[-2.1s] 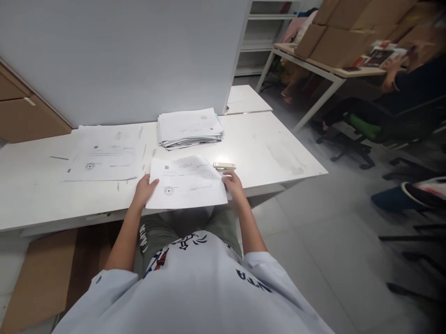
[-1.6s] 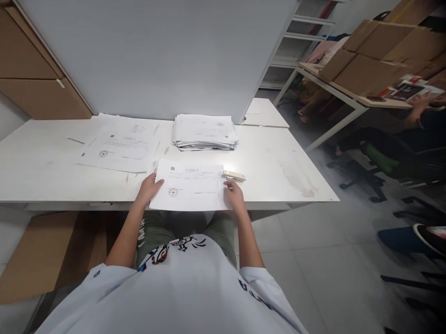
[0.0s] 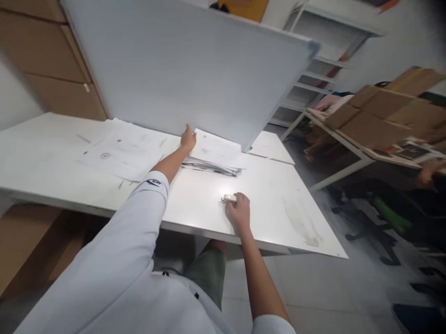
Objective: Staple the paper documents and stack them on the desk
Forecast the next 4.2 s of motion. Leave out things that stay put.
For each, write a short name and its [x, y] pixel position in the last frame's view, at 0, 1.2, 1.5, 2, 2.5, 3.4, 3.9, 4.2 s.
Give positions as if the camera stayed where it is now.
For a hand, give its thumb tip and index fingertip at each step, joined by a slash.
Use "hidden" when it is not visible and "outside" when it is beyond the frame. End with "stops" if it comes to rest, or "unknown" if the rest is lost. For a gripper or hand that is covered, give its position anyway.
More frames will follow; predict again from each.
stamped invoice sheet: [122, 154] [161, 217] [180, 220] [178, 231] [181, 228] [207, 196] [187, 198] [193, 205]
printed form sheet: hidden [98, 171] [101, 166] [106, 158] [129, 189] [189, 180] [186, 193] [191, 202]
left hand: [195, 137]/[187, 128] [166, 247]/[181, 241] [129, 192]/[122, 179] [124, 173]/[122, 171] [151, 183]/[149, 186] [154, 176]/[151, 165] [151, 180]/[152, 166] [158, 188]/[158, 174]
right hand: [228, 204]/[230, 196] [204, 255]/[195, 252] [202, 247]/[208, 242] [210, 256]/[210, 251] [211, 251]/[210, 245] [225, 208]/[224, 205] [226, 208]/[232, 195] [226, 207]/[230, 197]

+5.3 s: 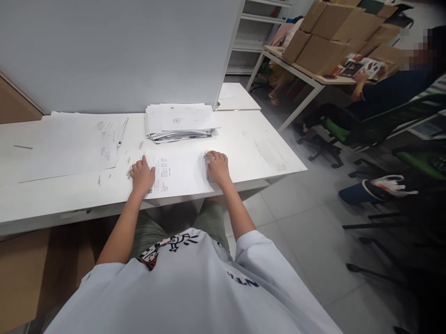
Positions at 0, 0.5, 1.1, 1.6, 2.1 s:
printed form sheet: [181, 173] [181, 172] [157, 124] [177, 113] [179, 121]
left hand: [154, 168]/[145, 156] [154, 167]/[144, 153] [120, 101]/[104, 85] [155, 105]/[143, 97] [154, 207]/[141, 191]
right hand: [211, 163]/[206, 153] [212, 159]/[204, 156] [207, 156]/[207, 146] [206, 155]/[207, 145] [208, 161]/[211, 151]

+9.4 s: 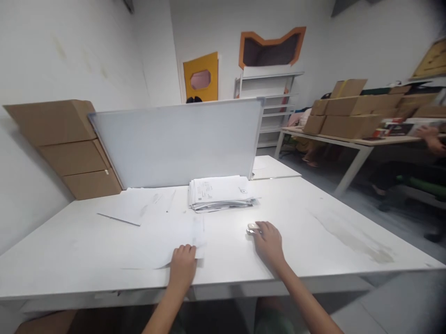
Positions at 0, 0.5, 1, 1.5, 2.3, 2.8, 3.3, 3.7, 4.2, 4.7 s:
white paper document: [167, 243] [195, 247] [198, 246] [205, 243] [206, 246] [204, 252] [169, 185] [217, 180] [225, 187] [225, 187]
mostly blank paper sheet: hidden [140, 201] [140, 201] [140, 201] [140, 201] [140, 201] [140, 201] [140, 201] [140, 201] [132, 210]
left hand: [187, 256]/[193, 251] [226, 254]/[234, 252] [236, 259]/[242, 257] [247, 274]/[254, 258] [247, 275]/[256, 257] [229, 279]/[240, 261] [180, 206]/[177, 204] [241, 193]/[240, 185] [172, 197]/[163, 190] [140, 222]/[129, 223]
right hand: [256, 230]/[254, 224] [254, 228]/[250, 223] [256, 227]/[251, 222] [256, 227]/[250, 223] [250, 226]/[249, 230] [248, 229]/[248, 228] [247, 232]/[249, 229] [246, 231]/[249, 229] [248, 236]/[252, 235] [248, 236]/[251, 234]

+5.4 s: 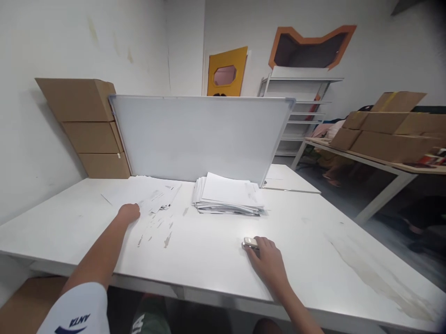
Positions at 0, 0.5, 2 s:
mostly blank paper sheet: [131, 194] [129, 190] [201, 273]
left hand: [140, 211]/[138, 211] [136, 206]/[135, 206] [139, 237]/[136, 230]

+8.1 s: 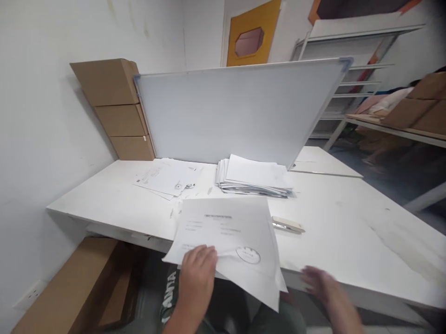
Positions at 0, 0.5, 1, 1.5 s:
mostly blank paper sheet: [277, 271] [261, 250] [248, 233] [236, 217]
sheet with round stamp: [226, 241] [230, 249] [232, 255] [238, 215]
left hand: [214, 257]/[221, 252] [187, 248]/[184, 245] [194, 260]/[189, 265] [200, 220]/[189, 207]
right hand: [318, 271]/[305, 275] [273, 269]/[269, 264] [286, 271]/[286, 268] [277, 225]/[277, 216]

